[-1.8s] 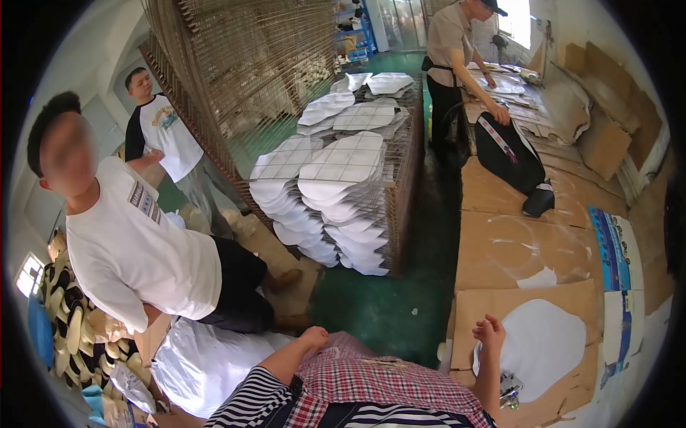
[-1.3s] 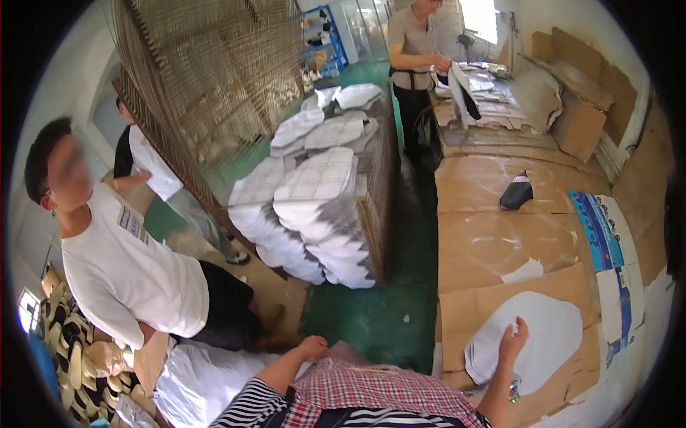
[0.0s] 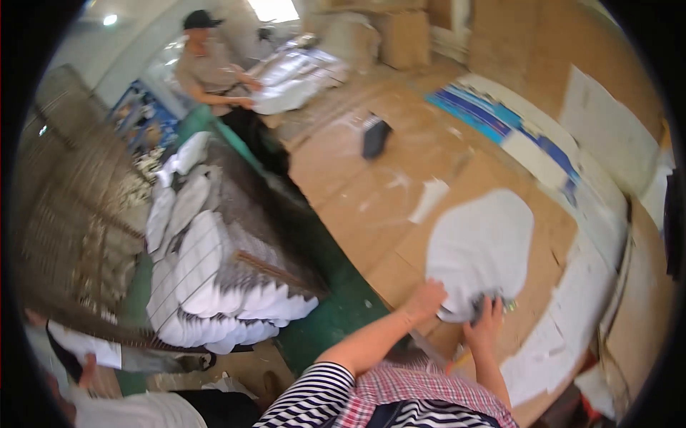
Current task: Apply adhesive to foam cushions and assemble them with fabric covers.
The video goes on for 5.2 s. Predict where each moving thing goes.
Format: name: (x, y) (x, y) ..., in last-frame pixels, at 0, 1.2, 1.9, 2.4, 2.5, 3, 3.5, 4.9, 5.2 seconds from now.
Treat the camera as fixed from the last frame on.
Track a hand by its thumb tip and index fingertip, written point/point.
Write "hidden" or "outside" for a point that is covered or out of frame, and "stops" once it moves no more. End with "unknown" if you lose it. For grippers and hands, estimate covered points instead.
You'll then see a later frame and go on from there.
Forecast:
metal spray gun: (488, 303) (519, 391) (542, 375) (505, 398) (493, 412) outside (490, 389) (464, 370) (464, 362)
stack of white oval fabric pieces: (479, 251) (477, 268) (484, 264) (465, 269) (463, 271) (463, 262) stops
brown cardboard backing sheet: (474, 257) (474, 257) (473, 263) (460, 274) (461, 276) (457, 268) stops
left hand: (436, 302)/(437, 299) (421, 299)/(421, 285) (381, 265)/(369, 262) (375, 299)/(368, 300) (370, 294)/(362, 295) (424, 328)/(433, 305) (423, 329)/(437, 312) (419, 341)/(431, 325) (417, 341)/(431, 325)
right hand: (468, 323)/(488, 298) (517, 388)/(526, 367) (527, 383)/(524, 373) (499, 397)/(506, 379) (489, 405)/(505, 383) (462, 419)/(480, 396) (491, 373)/(499, 356) (471, 351)/(474, 338) (469, 347)/(471, 331)

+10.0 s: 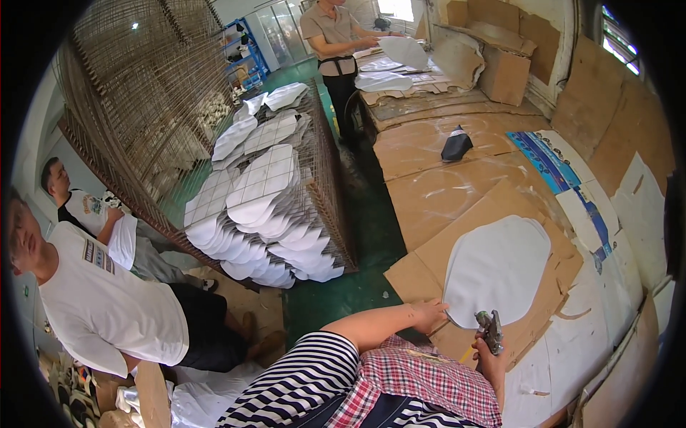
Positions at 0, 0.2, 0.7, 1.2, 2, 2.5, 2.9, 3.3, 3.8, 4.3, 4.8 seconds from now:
metal spray gun: (491, 331) (491, 331) (490, 331) (489, 331) (488, 331) (485, 327) (484, 329) (485, 329) (483, 328) (477, 326) (482, 330)

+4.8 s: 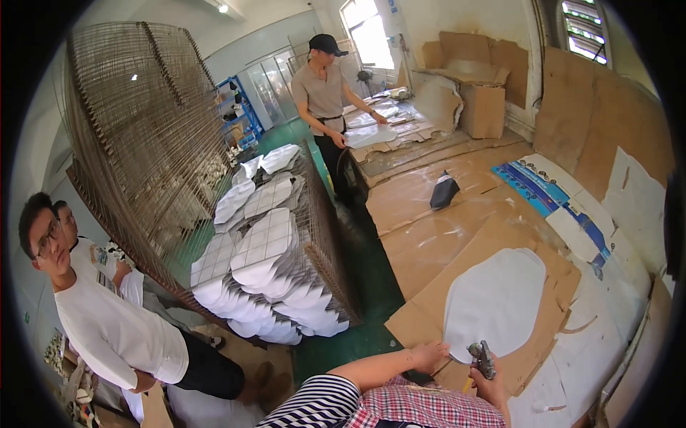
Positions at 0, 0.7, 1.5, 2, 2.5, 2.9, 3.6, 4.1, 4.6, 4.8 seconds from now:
metal spray gun: (482, 360) (482, 359) (483, 359) (485, 359) (481, 358) (482, 357) (468, 349) stops
left hand: (432, 366)/(446, 354) (432, 368)/(443, 355) (434, 365)/(441, 357) (440, 374)/(460, 357) (437, 377)/(458, 359) (437, 376)/(457, 359) (438, 376)/(446, 364) (439, 379)/(442, 370) stops
right hand: (471, 370)/(482, 350) (472, 370)/(481, 352) (472, 371)/(482, 352) (474, 371)/(485, 352) (472, 370)/(481, 352) (473, 369)/(482, 351) (462, 362)/(467, 345) stops

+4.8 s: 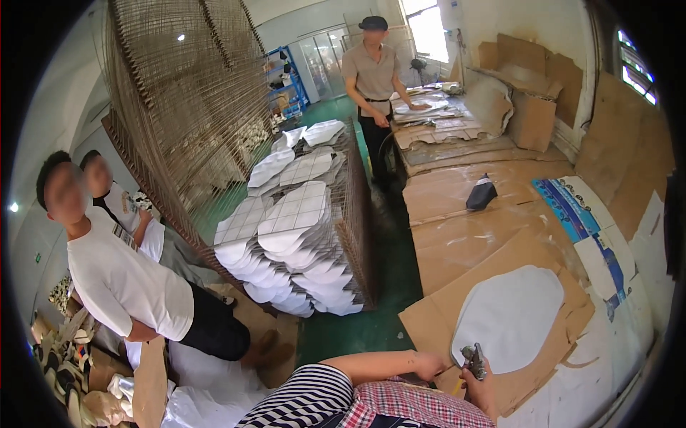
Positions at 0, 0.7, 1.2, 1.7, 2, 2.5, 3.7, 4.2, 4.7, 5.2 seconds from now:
metal spray gun: (474, 361) (471, 362) (472, 363) (468, 363) (467, 366) (465, 366) (467, 363) (461, 365) (461, 368) (463, 376)
left hand: (433, 379)/(438, 373) (430, 380)/(437, 374) (430, 380)/(437, 373) (427, 381)/(438, 373) (429, 381)/(436, 375) (427, 382)/(436, 374) (430, 381)/(435, 374) (428, 383)/(435, 376) (426, 381)/(435, 374) (400, 361)/(438, 380)
right hand: (464, 371)/(474, 355) (460, 372)/(470, 355) (461, 373)/(472, 357) (457, 374)/(468, 358) (456, 376)/(468, 360) (454, 378)/(466, 361) (457, 377)/(467, 358) (452, 378)/(460, 359) (450, 380)/(460, 362) (449, 384)/(459, 368)

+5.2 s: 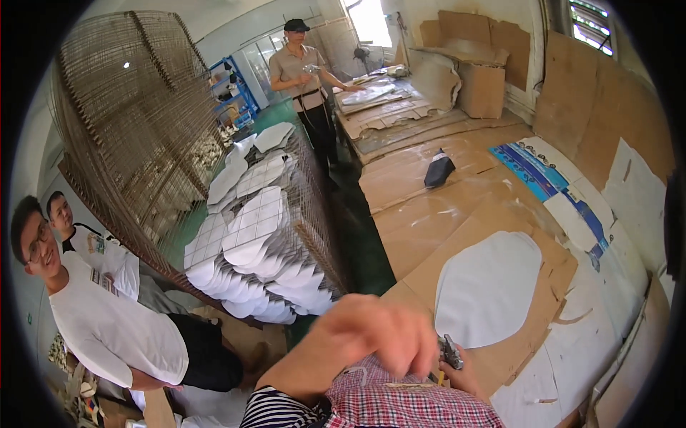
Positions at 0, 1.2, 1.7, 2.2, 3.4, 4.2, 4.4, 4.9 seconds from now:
metal spray gun: (450, 353) (441, 355) (423, 350) (434, 352) (432, 361) (429, 352) (439, 354) (422, 388)
left hand: (347, 363)/(393, 376) outside (323, 413)/(324, 407) (329, 394)/(329, 394) (328, 376)/(324, 380) (330, 367)/(328, 368) (341, 346)/(342, 343) (365, 327)/(370, 324)
right hand: (438, 364)/(445, 346) (434, 368)/(440, 349) (419, 363)/(421, 346) (425, 366)/(430, 346) (426, 371)/(430, 356) (425, 363)/(427, 356) (431, 365)/(434, 354) (409, 395)/(421, 383)

